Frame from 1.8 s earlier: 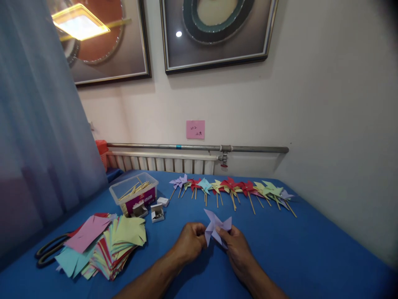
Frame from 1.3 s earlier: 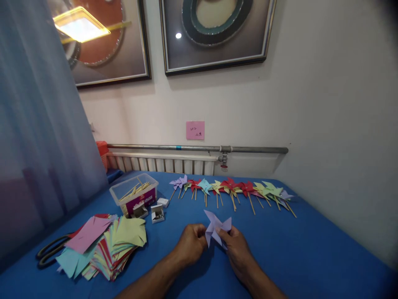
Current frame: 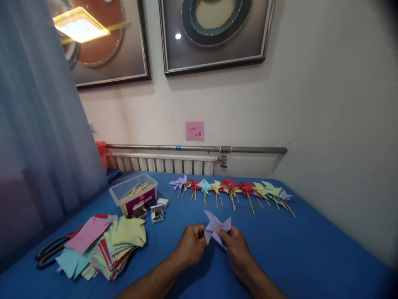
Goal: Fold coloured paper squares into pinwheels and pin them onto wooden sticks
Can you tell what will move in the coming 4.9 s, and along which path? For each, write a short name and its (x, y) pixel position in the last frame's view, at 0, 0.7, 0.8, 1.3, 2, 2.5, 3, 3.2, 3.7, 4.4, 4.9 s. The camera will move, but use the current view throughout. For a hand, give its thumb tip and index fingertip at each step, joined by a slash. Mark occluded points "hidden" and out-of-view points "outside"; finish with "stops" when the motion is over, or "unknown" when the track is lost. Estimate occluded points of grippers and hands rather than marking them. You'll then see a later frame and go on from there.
lavender paper pinwheel on a stick: (216, 228) (217, 229) (217, 229) (216, 228) (216, 228) (218, 224) (225, 219) (218, 211) (215, 206) (204, 199) (204, 199)
left hand: (217, 234)/(209, 243) (219, 233)/(209, 243) (220, 234)/(209, 242) (217, 233)/(209, 241) (217, 233)/(209, 241) (214, 234)/(208, 240) (210, 243)/(208, 247) (207, 236)/(204, 239) (206, 231)/(203, 236) (205, 228)/(201, 231) (208, 227)/(201, 231)
right hand: (214, 225)/(214, 225) (214, 225)/(214, 225) (214, 225)/(214, 225) (214, 224)/(215, 224) (214, 224)/(214, 224) (217, 221)/(219, 223) (225, 214)/(227, 217) (228, 213)/(226, 217) (214, 221)/(211, 220) (206, 238)/(208, 245) (206, 240)/(207, 246)

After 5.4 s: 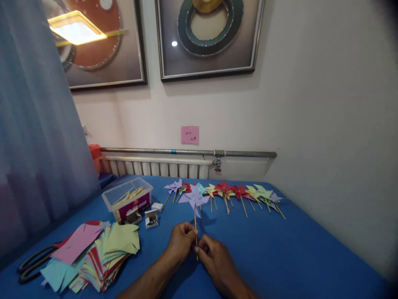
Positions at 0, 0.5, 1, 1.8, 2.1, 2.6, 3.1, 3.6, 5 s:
lavender paper pinwheel on a stick: (194, 201) (189, 202) (188, 201) (215, 189) (198, 186) (207, 187) stops
left hand: (200, 229)/(194, 234) (198, 226)/(192, 233) (198, 226)/(192, 233) (196, 236)/(196, 241) (194, 234)/(195, 239) (190, 231)/(191, 234) (190, 232)/(190, 235) (186, 226)/(189, 230) (136, 176)/(137, 174)
right hand: (197, 247)/(199, 254) (196, 246)/(197, 253) (199, 248)/(197, 252) (222, 220)/(220, 226) (206, 213)/(204, 218) (213, 212)/(211, 215) (209, 208)/(210, 212) (189, 245)/(191, 259) (186, 256)/(189, 269)

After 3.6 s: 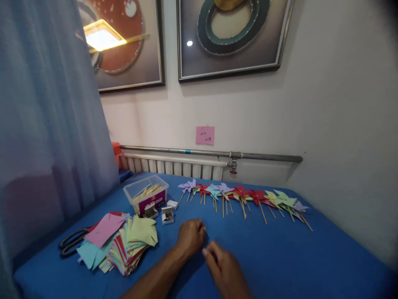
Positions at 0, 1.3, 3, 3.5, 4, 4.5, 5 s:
wooden stick: hidden (157, 179) (212, 244) (227, 254) (242, 243) (239, 243) (197, 240)
pink paper square: (105, 228) (105, 228) (107, 228) (180, 212) (223, 228) (223, 223) (232, 226)
left hand: (201, 227)/(203, 231) (154, 174)/(155, 173) (98, 234)/(102, 235) (180, 222)/(183, 227) (221, 245)/(222, 248) (233, 258)/(226, 262) (181, 244)/(184, 248)
right hand: (205, 246)/(207, 260) (202, 256)/(205, 270) (209, 240)/(212, 253) (215, 232)/(212, 242) (228, 224)/(229, 233) (229, 222)/(229, 227) (236, 221)/(237, 223)

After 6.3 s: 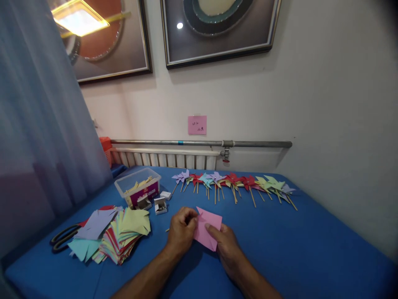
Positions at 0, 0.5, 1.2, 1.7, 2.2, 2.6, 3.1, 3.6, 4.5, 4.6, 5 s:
pink paper square: (207, 228) (208, 230) (206, 226) (204, 229) (204, 229) (204, 230) (203, 229) (204, 230) (202, 231) (202, 232) (207, 237)
left hand: (194, 218)/(197, 219) (195, 221)/(204, 222) (202, 219)/(198, 222) (203, 221)/(195, 225) (205, 224)/(196, 226) (205, 223)/(197, 227) (205, 224)/(197, 227) (205, 226)/(197, 228) (201, 228)/(197, 229) (203, 227)/(196, 229) (208, 232)/(203, 232)

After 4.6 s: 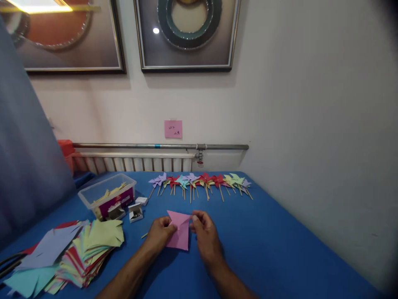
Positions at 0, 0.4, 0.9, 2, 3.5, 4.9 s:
pink paper square: (178, 230) (182, 233) (182, 233) (183, 234) (181, 238) (180, 239)
left hand: (179, 225)/(173, 228) (183, 228)/(179, 229) (184, 228)/(177, 230) (185, 229)/(178, 230) (180, 232)/(174, 233) (177, 237)/(172, 238)
right hand: (193, 213)/(192, 213) (199, 213)/(192, 220) (194, 216)/(191, 226) (188, 220)/(185, 220) (181, 225)/(181, 225) unknown

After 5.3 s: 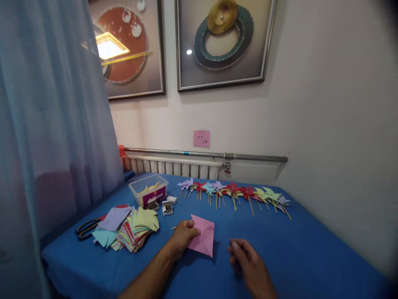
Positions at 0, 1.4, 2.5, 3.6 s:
pink paper square: (202, 235) (202, 237) (205, 242) (205, 243)
right hand: (228, 241)/(227, 248) (237, 253)/(232, 256) (212, 229)/(210, 234) (211, 232)/(213, 222)

